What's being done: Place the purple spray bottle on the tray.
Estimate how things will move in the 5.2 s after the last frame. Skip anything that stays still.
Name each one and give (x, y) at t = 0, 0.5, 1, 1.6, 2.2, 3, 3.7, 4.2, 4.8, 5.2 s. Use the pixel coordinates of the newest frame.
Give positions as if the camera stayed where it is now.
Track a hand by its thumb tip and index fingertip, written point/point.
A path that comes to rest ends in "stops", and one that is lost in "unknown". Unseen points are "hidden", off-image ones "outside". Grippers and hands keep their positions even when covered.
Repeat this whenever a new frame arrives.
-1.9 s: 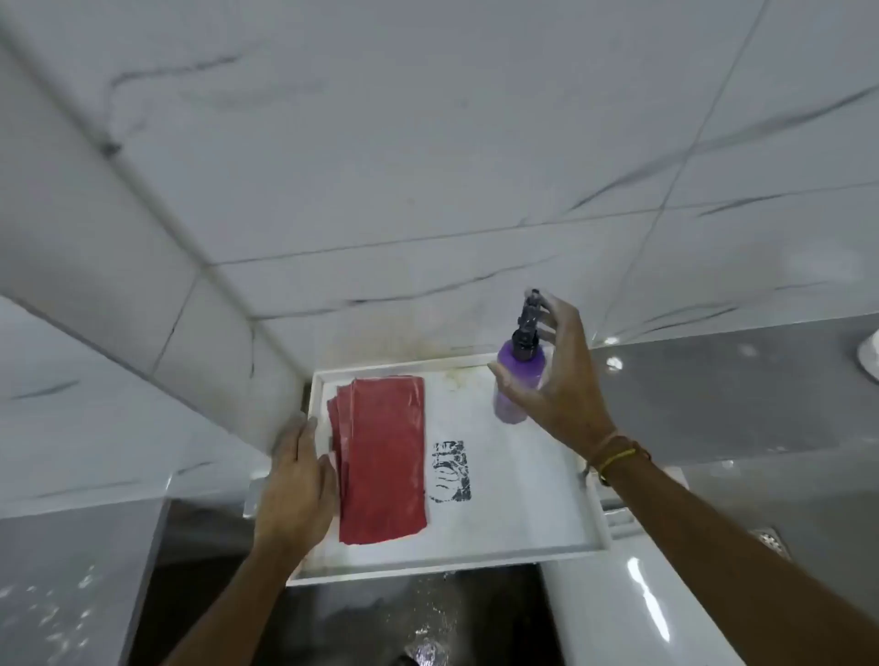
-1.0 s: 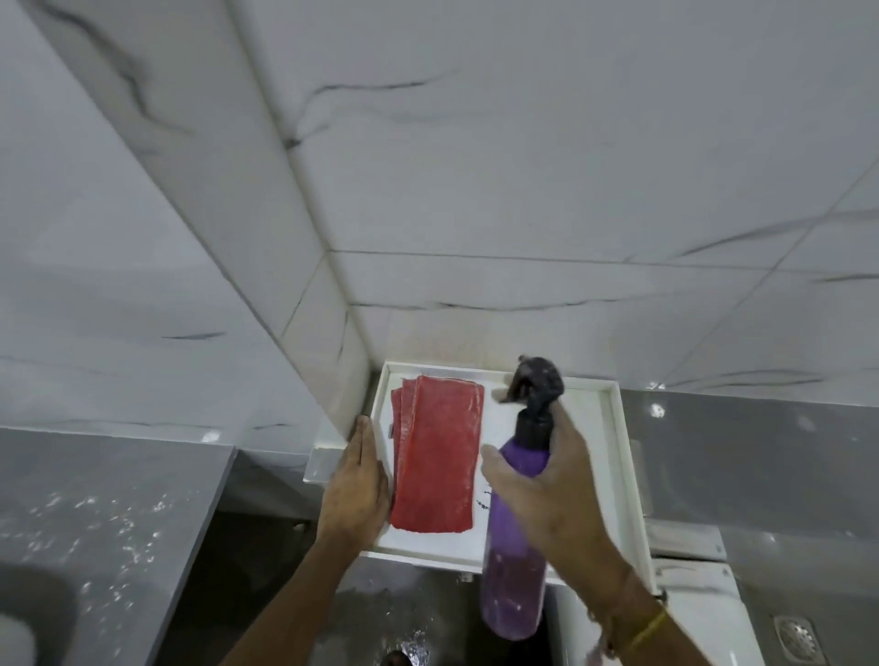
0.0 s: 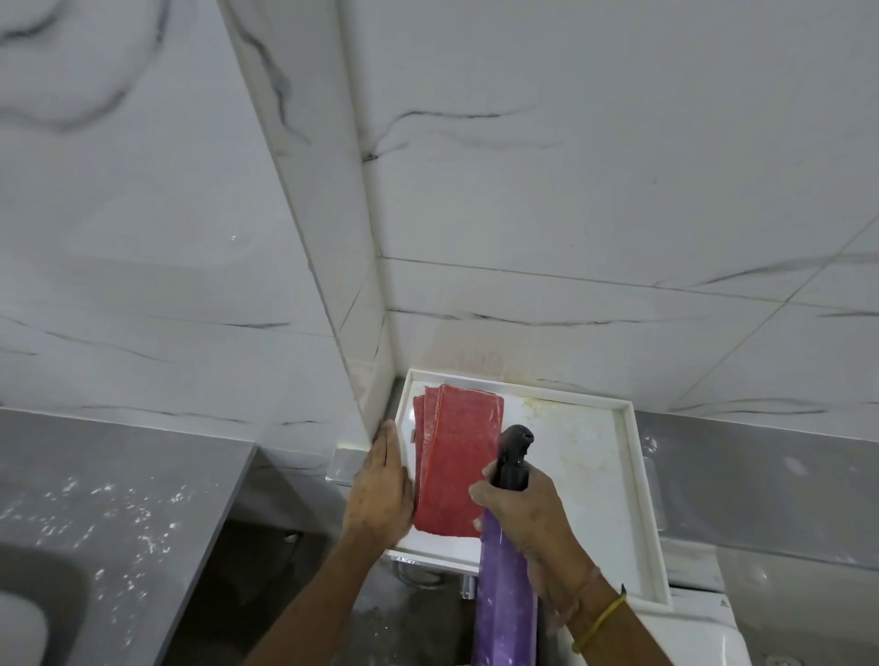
purple spray bottle: (505, 566) (504, 562) (505, 566) (508, 561) (503, 568) (504, 567) (509, 565) (515, 561) (616, 415) (617, 408)
right hand: (467, 485)/(477, 473) (447, 479)/(464, 467) (457, 512)/(469, 481) (464, 492)/(473, 468) (459, 488)/(468, 477) (457, 483)/(470, 481) (467, 482)/(476, 482) (478, 475)/(487, 478) (611, 369)/(657, 341) (605, 373)/(635, 360)

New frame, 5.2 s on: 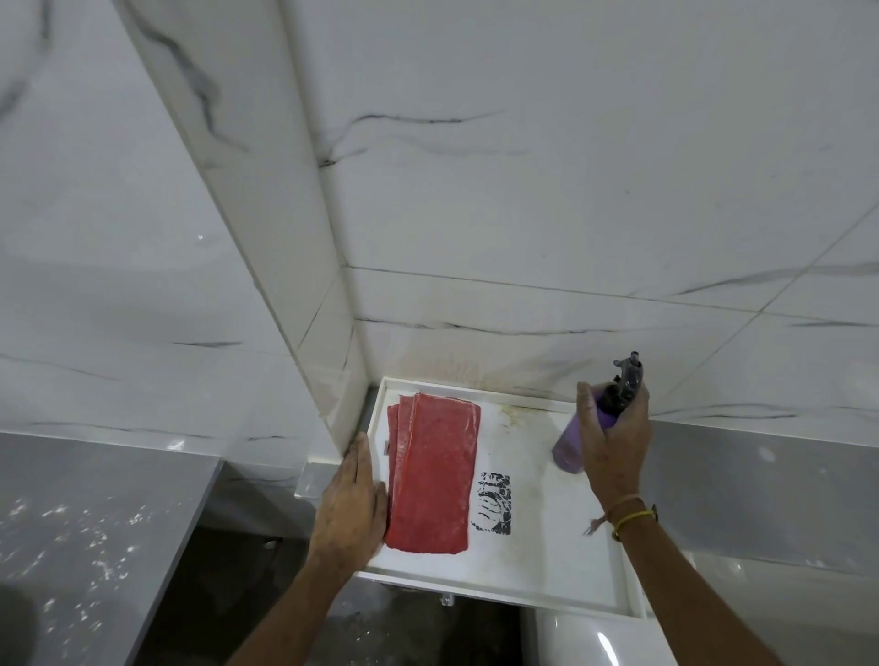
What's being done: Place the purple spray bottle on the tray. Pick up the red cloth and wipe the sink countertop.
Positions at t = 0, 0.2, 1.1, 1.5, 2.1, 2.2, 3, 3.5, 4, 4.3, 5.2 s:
red cloth: (433, 472) (433, 472) (436, 471) (370, 506) outside outside (66, 517) (1, 505) (116, 488) (118, 544) (115, 569)
left hand: (388, 477)/(361, 432) (391, 477)/(363, 433) (388, 481)/(366, 437) (157, 651)/(175, 613) outside outside outside outside outside outside outside
right hand: (580, 384)/(610, 370) (571, 399)/(625, 380) (444, 423)/(452, 423) (378, 480)/(414, 470) outside outside outside outside (61, 541)/(40, 505) (105, 597)/(75, 553) (57, 619)/(56, 562)

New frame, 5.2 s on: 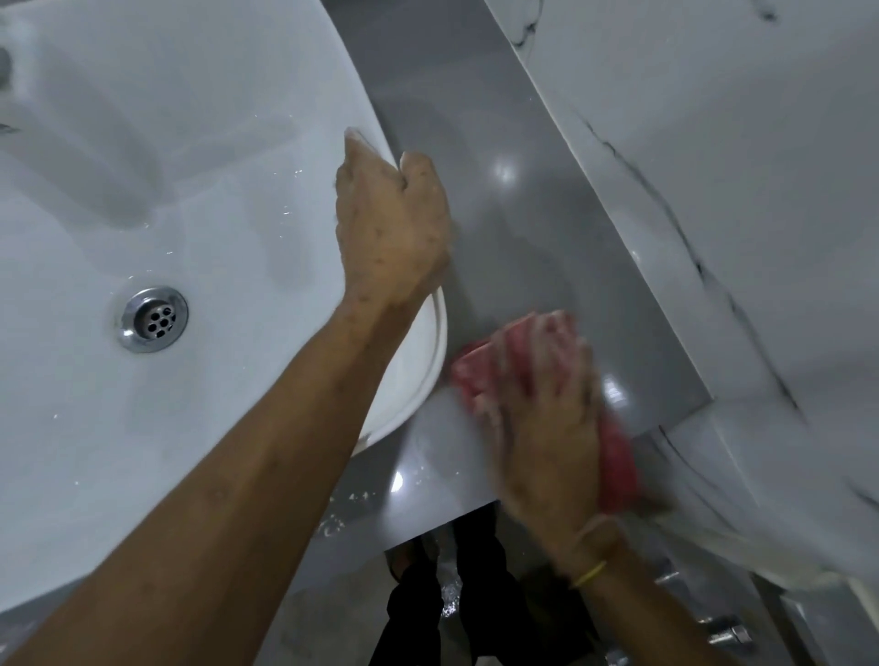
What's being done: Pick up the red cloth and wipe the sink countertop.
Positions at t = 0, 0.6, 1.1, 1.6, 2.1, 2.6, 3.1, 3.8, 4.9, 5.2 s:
red cloth: (547, 405) (448, 465) (379, 501) (285, 523) (28, 637) outside outside outside outside outside
left hand: (400, 154)/(368, 146) (409, 158)/(357, 134) (469, 545)/(416, 483) (344, 542)/(324, 479) (120, 623)/(84, 568) outside outside outside outside outside
right hand: (479, 392)/(509, 328) (366, 491)/(438, 412) (494, 441)/(471, 394) (225, 489)/(255, 415) outside outside outside outside outside outside

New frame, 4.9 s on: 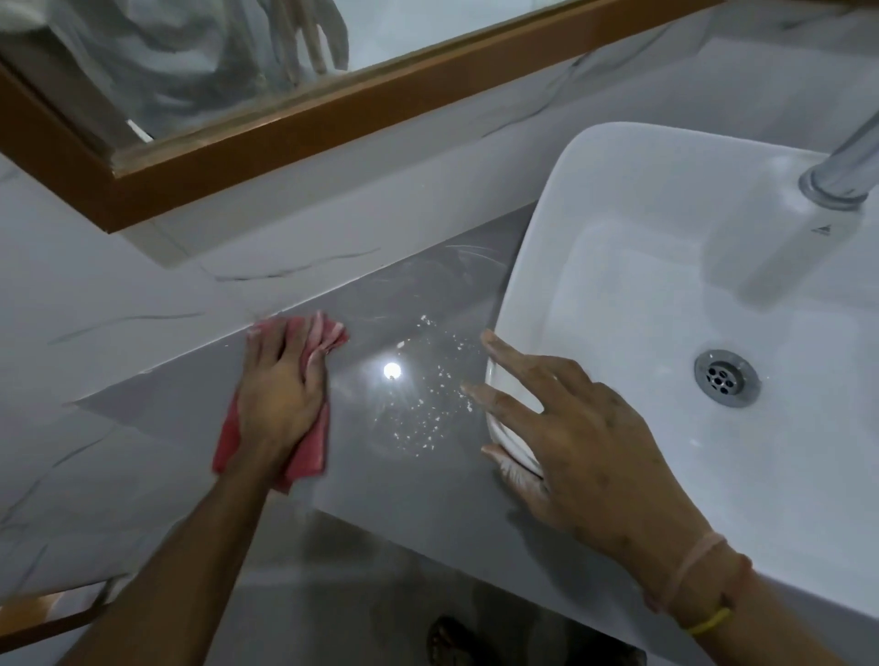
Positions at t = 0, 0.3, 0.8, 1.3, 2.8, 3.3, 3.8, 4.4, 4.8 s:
red cloth: (280, 401) (325, 409) (356, 368) (362, 366) (354, 423) (309, 441) (450, 526) (284, 445) (383, 483)
left hand: (316, 352)/(307, 313) (371, 374)/(364, 333) (401, 342)/(411, 305) (408, 359)/(432, 325) (395, 389)/(403, 358) (340, 396)/(343, 358) (475, 556)/(473, 500) (300, 431)/(311, 398) (403, 482)/(408, 442)

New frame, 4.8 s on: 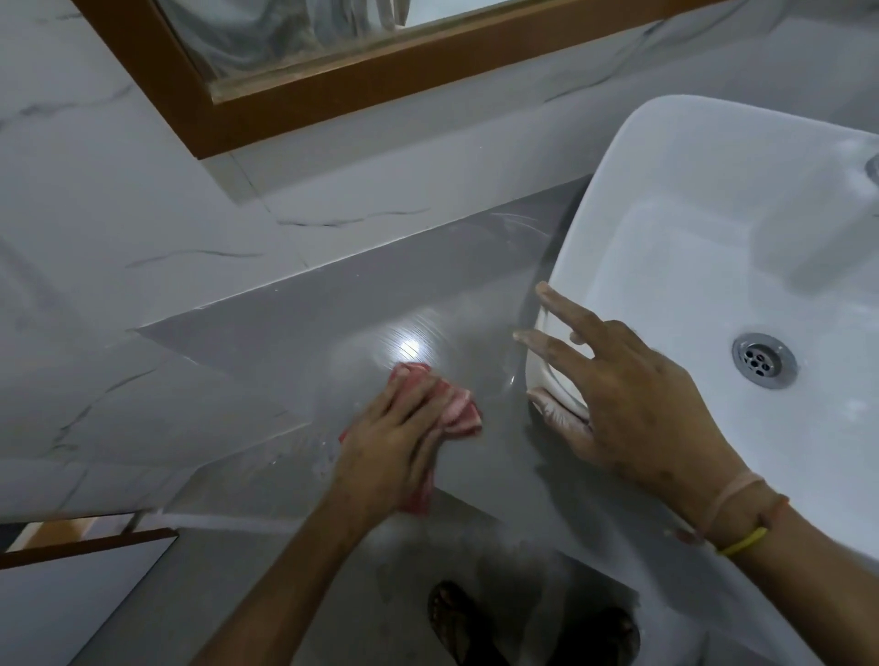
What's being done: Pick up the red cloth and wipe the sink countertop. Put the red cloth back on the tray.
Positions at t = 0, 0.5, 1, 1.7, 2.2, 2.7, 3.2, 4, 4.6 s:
red cloth: (419, 428) (448, 385) (395, 366) (451, 404) (456, 409) (460, 442) (583, 585) hidden outside
left hand: (440, 428)/(445, 394) (496, 362)/(506, 335) (430, 327)/(432, 294) (419, 352)/(395, 363) (468, 348)/(449, 354) (462, 406)/(465, 385) (642, 627)/(677, 569) unknown
right hand: (532, 399)/(525, 336) (538, 393)/(527, 336) (531, 398)/(525, 337) (561, 387)/(550, 336) (480, 518)/(505, 494) (414, 516)/(477, 478) (500, 624)/(553, 561) outside outside

